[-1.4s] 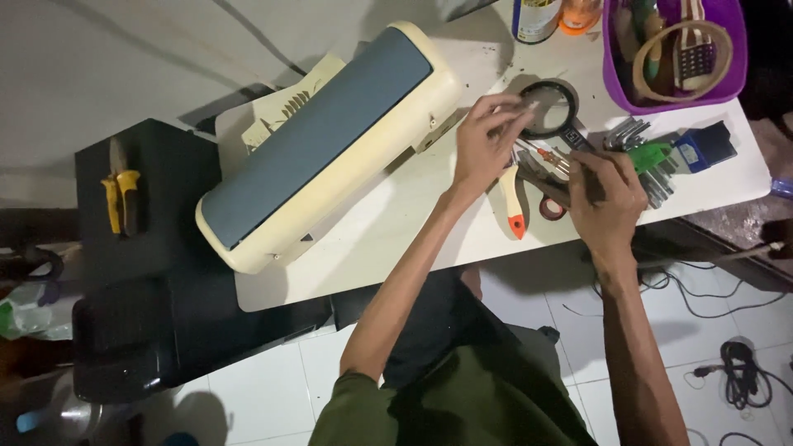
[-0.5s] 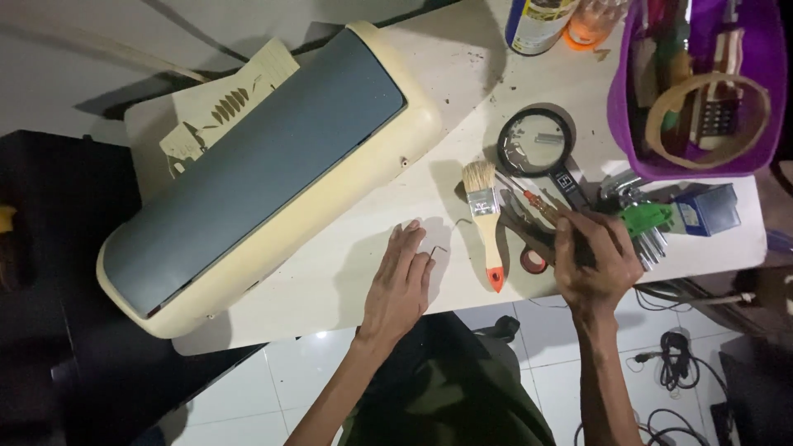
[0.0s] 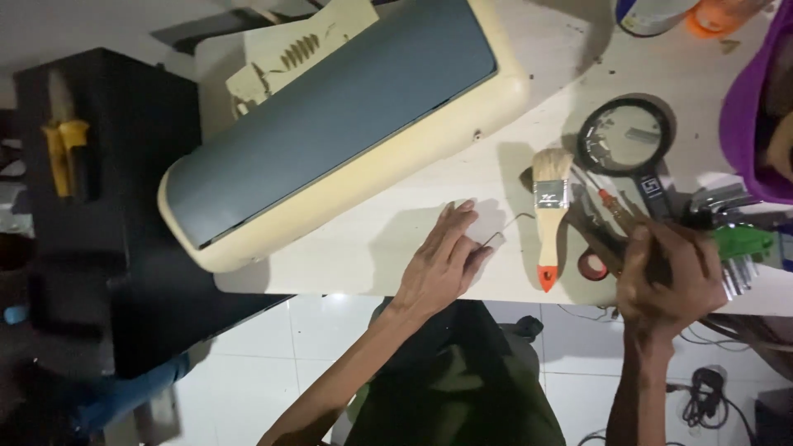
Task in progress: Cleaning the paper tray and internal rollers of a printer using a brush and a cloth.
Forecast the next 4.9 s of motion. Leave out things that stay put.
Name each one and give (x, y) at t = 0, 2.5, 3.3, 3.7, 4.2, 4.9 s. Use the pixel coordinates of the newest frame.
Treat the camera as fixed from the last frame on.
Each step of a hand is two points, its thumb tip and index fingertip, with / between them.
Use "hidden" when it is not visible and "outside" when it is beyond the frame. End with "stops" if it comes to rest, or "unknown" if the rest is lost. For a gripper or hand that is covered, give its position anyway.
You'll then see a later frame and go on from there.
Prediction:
cream and blue-grey HP printer: (347, 134) (348, 159) (321, 141) (318, 130) (318, 127) (314, 124)
small L-shaped metal hex key: (492, 239) (486, 269) stops
left hand: (493, 251)/(474, 249) (253, 264)/(130, 203) (222, 252)/(118, 182) (213, 244)/(114, 166) (203, 238)/(108, 162) (201, 229)/(110, 159)
right hand: (651, 226)/(648, 225) (666, 191)/(657, 216) (659, 219)/(656, 213) (664, 218)/(658, 218) (665, 220)/(652, 223) (421, 238)/(419, 212)

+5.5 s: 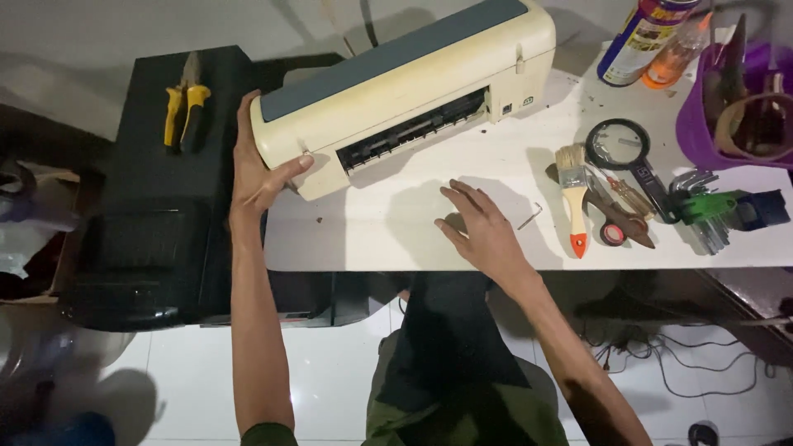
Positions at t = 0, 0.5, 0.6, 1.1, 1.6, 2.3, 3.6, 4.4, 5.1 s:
cream and blue-grey HP printer: (404, 97) (406, 90) (405, 87) (407, 86) (407, 81) (406, 82) (408, 119) (408, 145) (400, 186)
left hand: (318, 158)/(255, 90) (315, 153)/(254, 87) (316, 151)/(254, 85) (315, 148)/(254, 86) (313, 142)/(256, 86) (312, 143)/(257, 86) (340, 211)/(264, 132) (273, 204)/(273, 168) (405, 317)/(373, 305)
right hand: (441, 224)/(442, 189) (451, 187)/(460, 154) (450, 211)/(454, 181) (457, 230)/(455, 212) (458, 227)/(460, 211) (457, 227)/(460, 213) (402, 176)/(404, 180) (408, 191)/(412, 199) (436, 172)/(488, 163)

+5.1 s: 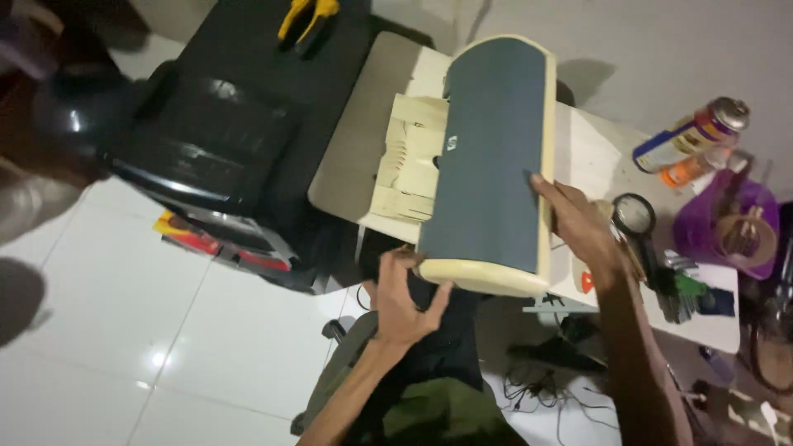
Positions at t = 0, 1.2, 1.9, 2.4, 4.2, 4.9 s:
cream and blue-grey HP printer: (488, 168) (489, 156) (463, 154) (465, 140) hidden (488, 153)
small L-shaped metal hex key: (558, 245) (558, 245) (558, 245) (558, 245) (558, 245) (566, 287)
left hand: (449, 285)/(422, 264) (431, 138)/(432, 143) (430, 57)/(403, 43) (406, 89)/(366, 77) unknown
right hand: (531, 168)/(551, 182) (543, 123)/(539, 158) (512, 266)/(587, 246) (567, 224)/(606, 195) (546, 293)/(546, 285) (587, 286)/(587, 291)

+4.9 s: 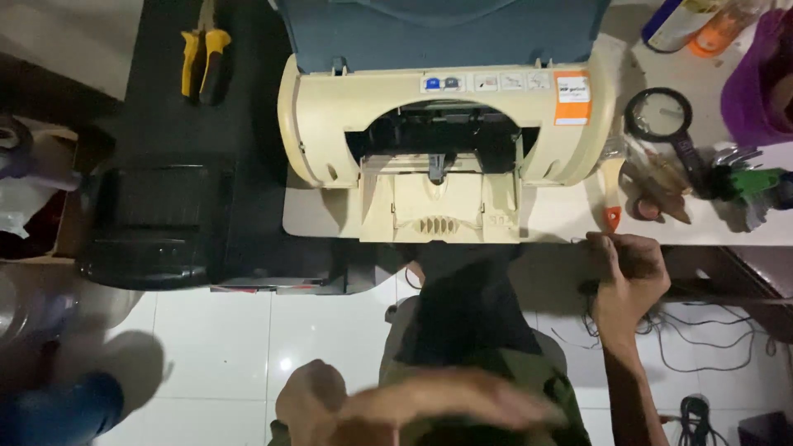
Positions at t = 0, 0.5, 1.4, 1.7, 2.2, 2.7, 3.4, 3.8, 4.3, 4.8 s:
small L-shaped metal hex key: (580, 240) (561, 222) (560, 180) (558, 182) (560, 184) (562, 177) (568, 168) (555, 169) (554, 163) (561, 165)
right hand: (603, 234)/(605, 240) (587, 234)/(587, 237) (566, 191)/(575, 192) (562, 190)/(567, 195) (562, 190)/(568, 197) (569, 193)/(571, 182) (580, 167)/(578, 162) (567, 166)/(563, 165) (570, 161)/(562, 166) (576, 165)/(567, 167)

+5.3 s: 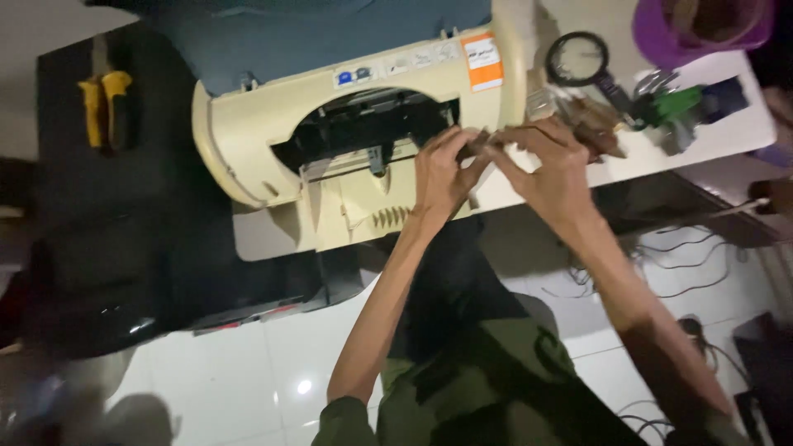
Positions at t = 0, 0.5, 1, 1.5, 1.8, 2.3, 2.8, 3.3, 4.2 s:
small L-shaped metal hex key: (489, 140) (487, 138) (487, 137) (492, 136) (508, 131) (489, 133) (488, 140) hidden hidden
left hand: (496, 144)/(483, 146) (487, 141)/(480, 145) (485, 138)/(486, 140) (480, 141)/(482, 144) (483, 136)/(483, 142) (480, 142)/(479, 144) (483, 141)/(477, 145) (479, 148)/(476, 153) (475, 142)/(474, 147)
right hand: (488, 144)/(496, 134) (495, 140)/(496, 142) (494, 137)/(492, 142) (530, 123)/(514, 145) (539, 113)/(511, 110) (496, 130)/(519, 151) (495, 142)/(490, 157) (504, 155)/(511, 151) (496, 125)/(508, 131)

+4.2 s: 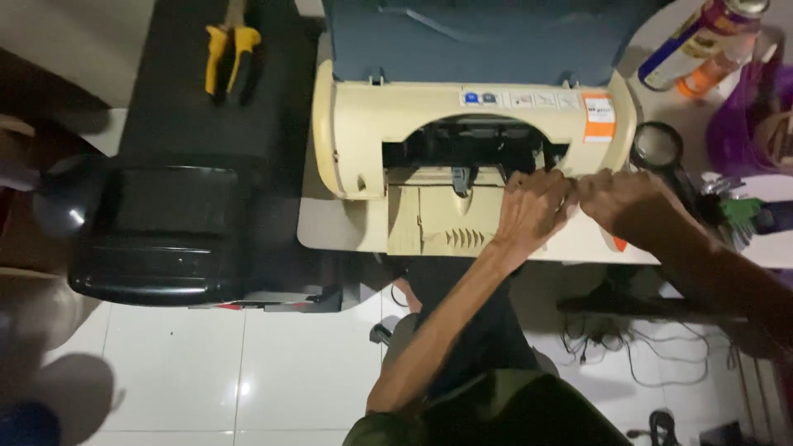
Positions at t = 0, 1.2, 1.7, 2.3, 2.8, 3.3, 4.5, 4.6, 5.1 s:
right hand: (588, 180)/(598, 189) (602, 179)/(605, 196) (609, 186)/(605, 202) (601, 187)/(586, 177) (594, 178)/(603, 189) (587, 204)/(587, 192) (592, 191)/(589, 198) (588, 192)/(591, 201) (593, 190)/(595, 201)

